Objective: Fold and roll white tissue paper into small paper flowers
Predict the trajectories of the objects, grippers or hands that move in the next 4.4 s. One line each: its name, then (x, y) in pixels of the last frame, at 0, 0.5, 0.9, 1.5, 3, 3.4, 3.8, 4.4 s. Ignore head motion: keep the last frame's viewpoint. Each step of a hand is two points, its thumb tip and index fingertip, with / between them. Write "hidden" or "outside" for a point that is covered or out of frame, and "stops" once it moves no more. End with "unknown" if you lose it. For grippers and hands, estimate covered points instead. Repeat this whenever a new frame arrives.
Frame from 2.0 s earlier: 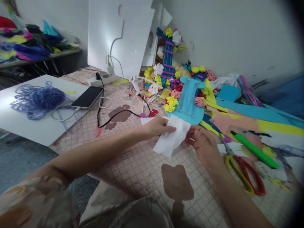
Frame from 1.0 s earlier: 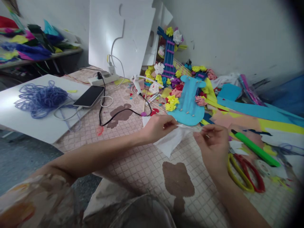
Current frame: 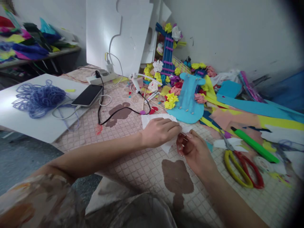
white tissue paper piece: (174, 139) (177, 135) (174, 139) (173, 136) (179, 143) (177, 142) (175, 140) (177, 138)
left hand: (177, 131)/(178, 130) (181, 136)/(185, 129) (183, 130)/(183, 129) (182, 129)/(178, 128) (186, 133)/(178, 133) (184, 137)/(181, 130) (181, 132)/(180, 124) (174, 132)/(178, 128)
right hand: (186, 134)/(187, 140) (185, 135)/(185, 137) (181, 138)/(183, 141) (185, 135)/(183, 138) (187, 134)/(187, 138) (183, 135)/(181, 131) (181, 134)/(180, 131) (182, 136)/(185, 134)

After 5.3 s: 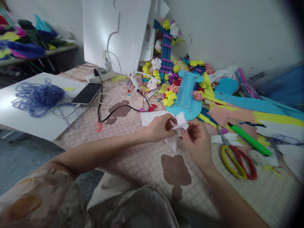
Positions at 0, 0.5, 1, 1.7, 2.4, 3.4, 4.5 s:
white tissue paper piece: (178, 129) (178, 131) (178, 126) (179, 122) stops
left hand: (174, 133)/(176, 125) (176, 134)/(173, 129) (174, 129)/(173, 127) (174, 126)/(173, 123) (176, 126)/(172, 126) (182, 130)/(174, 129) (178, 127)/(173, 124)
right hand: (182, 131)/(186, 126) (181, 129)/(184, 127) (179, 129)/(184, 127) (180, 130)/(182, 131) (180, 129)/(181, 129) (182, 128)/(182, 127) (176, 132)/(177, 131)

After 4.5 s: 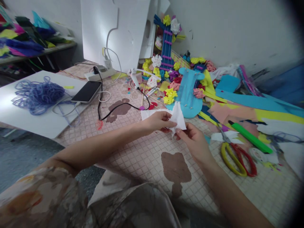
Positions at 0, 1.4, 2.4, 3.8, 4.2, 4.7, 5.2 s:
white tissue paper piece: (178, 119) (183, 120) (183, 118) (178, 120) (181, 121) (184, 120) (187, 122)
left hand: (178, 125)/(174, 121) (178, 127)/(181, 115) (183, 130)/(176, 119) (174, 128)/(169, 130) (174, 127)/(174, 128) (178, 128)/(180, 122) (181, 127)/(184, 121)
right hand: (177, 129)/(177, 129) (181, 129)/(182, 129) (180, 129)/(187, 120) (180, 129)/(185, 122) (183, 130)/(187, 121) (185, 130)/(192, 118) (179, 135)/(192, 122)

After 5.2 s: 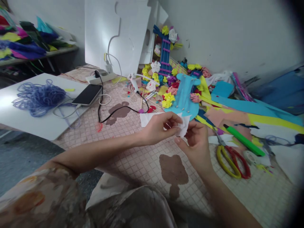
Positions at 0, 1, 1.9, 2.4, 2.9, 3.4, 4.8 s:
white tissue paper piece: (184, 125) (177, 134) (176, 136) stops
left hand: (178, 129)/(181, 124) (187, 132)/(177, 135) (181, 133)/(172, 134) (183, 132)/(175, 131) (180, 133)/(175, 135) (179, 131)/(172, 135) (176, 130)/(173, 134)
right hand: (176, 137)/(188, 125) (185, 132)/(183, 133) (184, 132)/(183, 135) (181, 133)/(181, 136) stops

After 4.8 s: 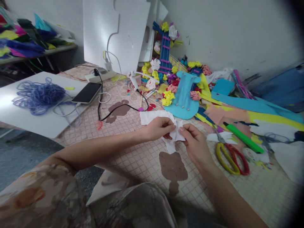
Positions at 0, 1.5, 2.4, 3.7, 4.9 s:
left hand: (176, 128)/(172, 131) (177, 125)/(171, 130) (174, 125)/(169, 129) (178, 124)/(173, 126) (169, 129)/(176, 115)
right hand: (180, 128)/(180, 133) (181, 127)/(182, 133) (181, 128)/(181, 131) (182, 128)/(182, 132) (173, 133)/(177, 138)

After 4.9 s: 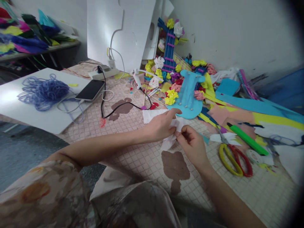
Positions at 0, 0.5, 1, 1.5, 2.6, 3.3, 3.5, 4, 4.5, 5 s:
white tissue paper piece: (174, 134) (173, 134) (174, 132) (173, 134) (178, 123) (182, 124) (180, 129) (183, 133) (183, 135) (185, 136)
left hand: (173, 128)/(180, 115) (171, 127)/(180, 120) (171, 124)/(177, 118) (173, 127)/(176, 121) (170, 114)/(172, 113) (172, 115)/(176, 115) (174, 118)/(178, 118) (169, 125)/(173, 124) (169, 128)/(171, 128) (167, 127)/(169, 127)
right hand: (177, 133)/(180, 137) (175, 133)/(179, 137) (177, 132)/(181, 137) (176, 133)/(179, 137) (184, 128)/(183, 127) (190, 123)/(185, 121) (189, 124)/(186, 122) (189, 132)/(188, 131) (192, 136)/(191, 135) (196, 138)/(194, 137)

